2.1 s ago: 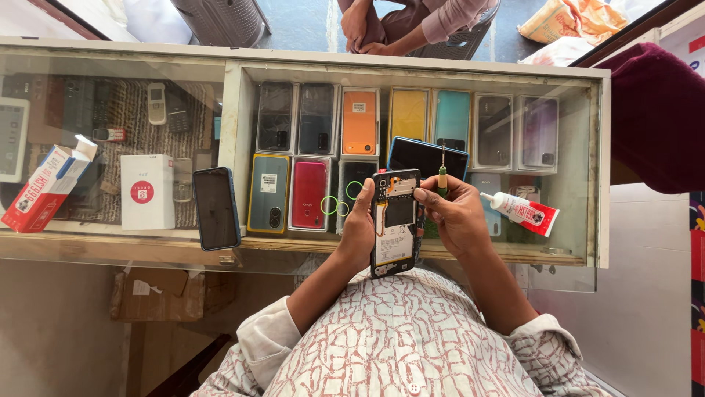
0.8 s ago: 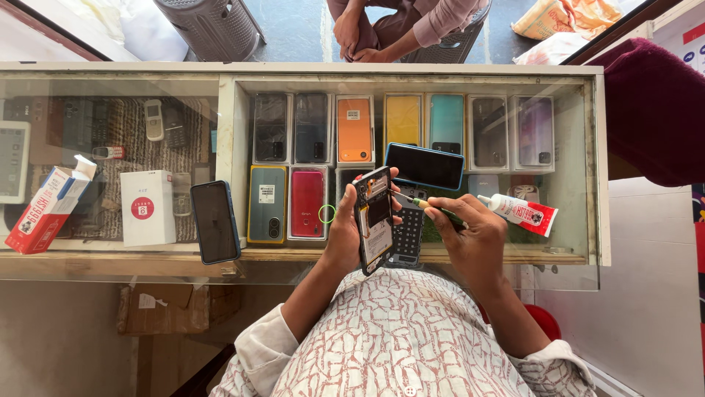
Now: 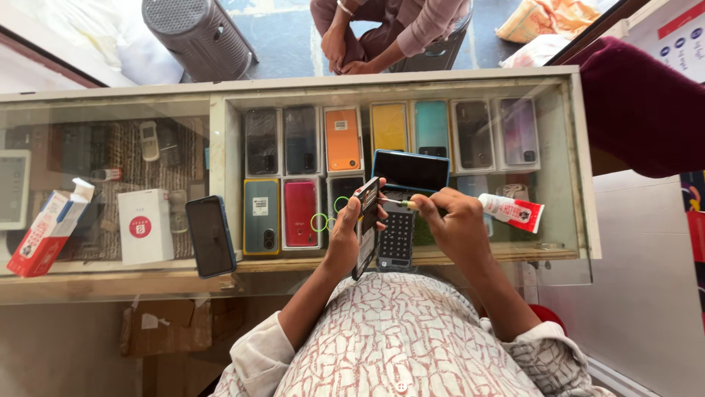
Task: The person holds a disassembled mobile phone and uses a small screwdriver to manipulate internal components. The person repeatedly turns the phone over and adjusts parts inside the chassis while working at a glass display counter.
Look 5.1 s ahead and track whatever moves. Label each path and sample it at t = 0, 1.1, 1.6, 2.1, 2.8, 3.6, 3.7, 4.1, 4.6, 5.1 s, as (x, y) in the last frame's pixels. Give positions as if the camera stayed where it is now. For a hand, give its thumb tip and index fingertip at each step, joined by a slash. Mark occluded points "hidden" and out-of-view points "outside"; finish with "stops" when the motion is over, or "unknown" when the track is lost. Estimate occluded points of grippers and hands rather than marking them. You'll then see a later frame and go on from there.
disassembled black phone with exposed battery: (366, 227) (371, 238) (375, 248) (381, 246) (382, 226) (333, 238) (333, 239) (342, 235) (354, 216) (367, 207)
small green-handled screwdriver: (422, 207) (426, 222) (433, 229) (439, 229) (454, 232) (417, 228) (414, 229) (410, 237) (441, 230) (427, 232)
left hand: (351, 198)/(381, 183) (361, 208)/(389, 193) (369, 214)/(395, 201) (364, 210)/(394, 199) (307, 217)/(372, 194) (287, 218)/(349, 200) (287, 216)/(346, 203) (293, 210)/(357, 202) (300, 193)/(368, 178) (315, 185)/(380, 170)
right hand: (413, 199)/(421, 204) (421, 219)/(427, 217) (428, 224)/(431, 224) (446, 229)/(441, 209) (429, 224)/(428, 231) (409, 228)/(410, 221) (409, 230)/(410, 222) (406, 238)/(407, 232) (413, 227)/(416, 226) (411, 230)/(406, 220)

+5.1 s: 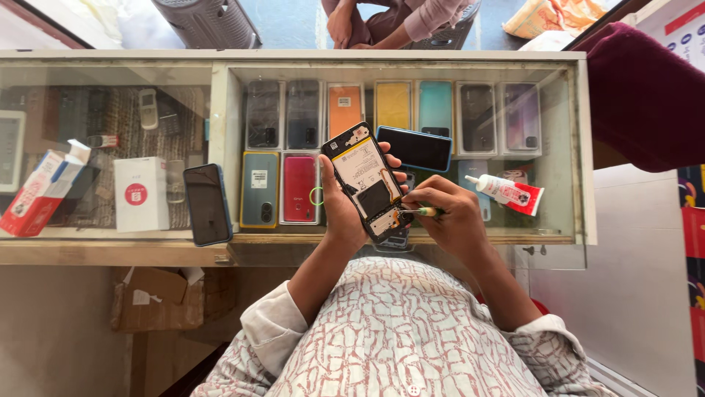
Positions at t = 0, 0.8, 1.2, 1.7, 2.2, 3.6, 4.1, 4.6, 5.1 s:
disassembled black phone with exposed battery: (367, 182) (372, 183) (364, 178) (355, 172) (349, 172) (363, 178) (362, 184) (361, 195) (366, 200)
small green-handled screwdriver: (426, 211) (438, 194) (435, 192) (446, 194) (430, 204) (421, 204) (420, 209) (425, 221) (424, 232)
left hand: (316, 156)/(382, 145) (324, 153)/(390, 149) (315, 151)/(378, 139) (313, 156)/(370, 136) (317, 157)/(362, 135) (348, 174)/(375, 148) (347, 180)/(376, 152) (346, 187)/(376, 163) (354, 195)/(380, 172)
right hand: (410, 208)/(406, 198) (410, 204)/(412, 202) (410, 197)/(410, 201) (447, 185)/(432, 188) (423, 208)/(425, 196) (413, 201)/(430, 204) (415, 205)/(427, 209) (414, 218)/(426, 220) (411, 233)/(419, 229)

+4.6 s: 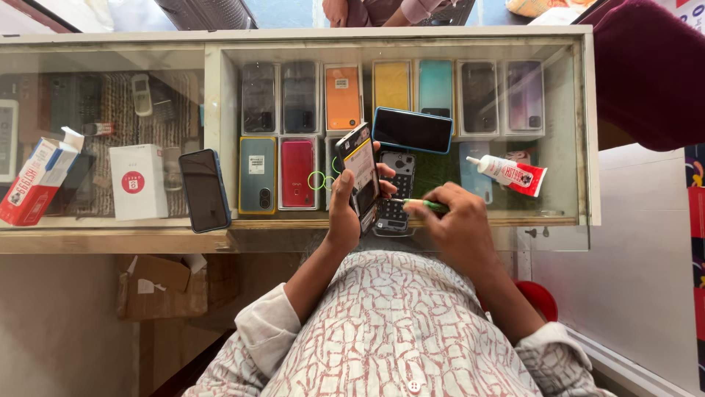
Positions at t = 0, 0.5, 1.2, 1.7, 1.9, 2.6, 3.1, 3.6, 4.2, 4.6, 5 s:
disassembled black phone with exposed battery: (359, 179) (365, 184) (337, 187) (334, 190) (346, 199) (369, 207) (375, 213) (374, 218) (359, 196) stops
small green-handled screwdriver: (425, 204) (424, 216) (415, 187) (405, 179) (431, 150) (398, 156) (419, 149) (424, 154) (429, 162) (419, 159) (416, 157)
left hand: (343, 171)/(374, 146) (352, 179)/(379, 155) (293, 167)/(356, 165) (289, 162)/(347, 144) (300, 158)/(357, 135) (326, 155)/(385, 150) (352, 157)/(401, 154) (347, 154)/(409, 152) (328, 143)/(379, 143) (332, 146)/(377, 143) (352, 156)/(384, 149)
right hand: (414, 201)/(427, 203) (411, 216)/(419, 212) (408, 188)/(411, 179) (405, 182)/(407, 175) (413, 156)/(413, 161) (385, 151)/(387, 143) (404, 163)/(407, 161) (409, 162)/(402, 162) (423, 168)/(432, 153) (416, 164)/(421, 150) (416, 162)/(421, 149)

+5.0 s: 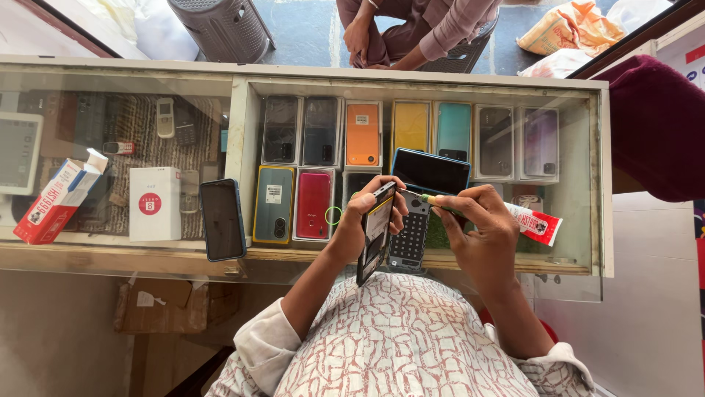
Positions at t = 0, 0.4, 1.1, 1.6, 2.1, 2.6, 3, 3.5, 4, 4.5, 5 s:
disassembled black phone with exposed battery: (376, 233) (378, 238) (384, 252) (385, 264) (385, 272) (385, 267) (351, 251) (350, 259) (372, 258) (393, 249) (390, 247)
small green-handled screwdriver: (435, 202) (439, 208) (445, 220) (449, 236) (449, 241) (443, 234) (414, 234) (399, 224) (437, 195) (437, 182) (424, 187)
left hand: (371, 196)/(402, 188) (375, 202)/(404, 194) (385, 214)/(412, 208) (390, 230)/(414, 222) (390, 239)/(414, 227) (385, 226)/(413, 218) (309, 203)/(349, 188) (309, 210)/(350, 200) (348, 202)/(388, 196) (377, 162)/(433, 180) (372, 164)/(427, 174)
right hand: (435, 207)/(440, 194) (434, 206)/(445, 204) (447, 214)/(455, 218) (448, 230)/(460, 236) (448, 236)/(451, 233) (448, 232)/(446, 220) (406, 234)/(409, 228) (399, 228)/(401, 223) (425, 201)/(429, 202) (424, 194)/(424, 195) (412, 197)/(410, 193)

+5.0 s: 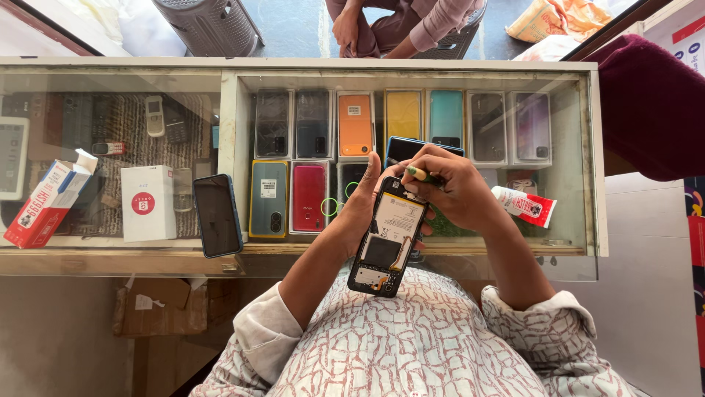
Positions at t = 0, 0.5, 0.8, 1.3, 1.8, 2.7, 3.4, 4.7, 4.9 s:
disassembled black phone with exposed battery: (388, 236) (383, 232) (385, 231) (386, 230) (391, 234) (391, 230) (392, 218) (401, 211) (400, 215)
small green-handled screwdriver: (419, 174) (421, 156) (425, 154) (427, 153) (433, 163) (452, 161) (456, 207) (453, 226) (450, 225)
left hand: (366, 153)/(421, 161) (354, 150)/(417, 157) (369, 156)/(423, 163) (373, 154)/(427, 164) (378, 153)/(430, 158) (417, 196)/(432, 163) (409, 180)/(422, 159) (415, 198)/(417, 169) (416, 203)/(414, 176)
right hand: (407, 185)/(405, 180) (402, 179)/(400, 173) (405, 174)/(402, 172) (402, 172)/(401, 174) (409, 180)/(410, 182) (420, 178)/(417, 175) (454, 215)/(463, 201) (448, 232)/(456, 218) (449, 224)/(457, 218)

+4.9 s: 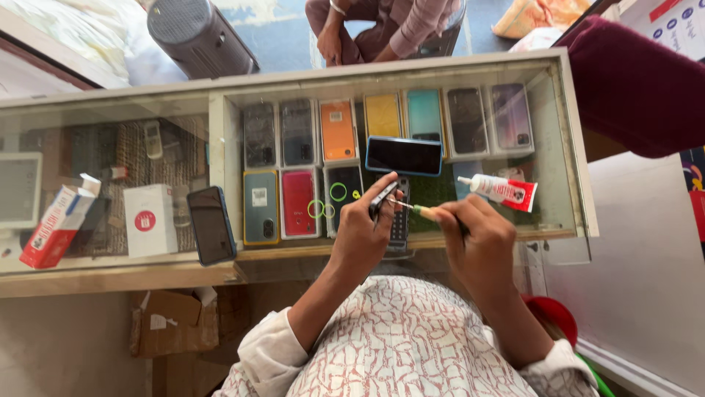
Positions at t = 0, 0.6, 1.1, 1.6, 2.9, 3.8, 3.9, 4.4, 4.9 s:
disassembled black phone with exposed battery: (383, 210) (375, 215) (368, 207) (363, 218) (360, 259) (376, 220) (381, 216) (389, 206) (389, 209)
small green-handled screwdriver: (428, 214) (417, 211) (405, 200) (399, 198) (394, 215) (452, 178) (454, 175) (442, 158) (426, 178)
left hand: (397, 196)/(394, 171) (385, 202)/(385, 180) (376, 193)/(377, 173) (372, 191)/(372, 173) (328, 210)/(371, 205) (325, 161)/(394, 162) (330, 157)/(400, 157) (349, 146)/(409, 139) (352, 152)/(408, 141)
right hand: (427, 213)/(435, 206) (413, 213)/(421, 208) (405, 198)/(413, 198) (397, 199)/(402, 191) (399, 226)/(396, 222) (433, 179)/(431, 183) (433, 177)/(431, 182) (417, 158)/(417, 162) (417, 169)/(418, 161)

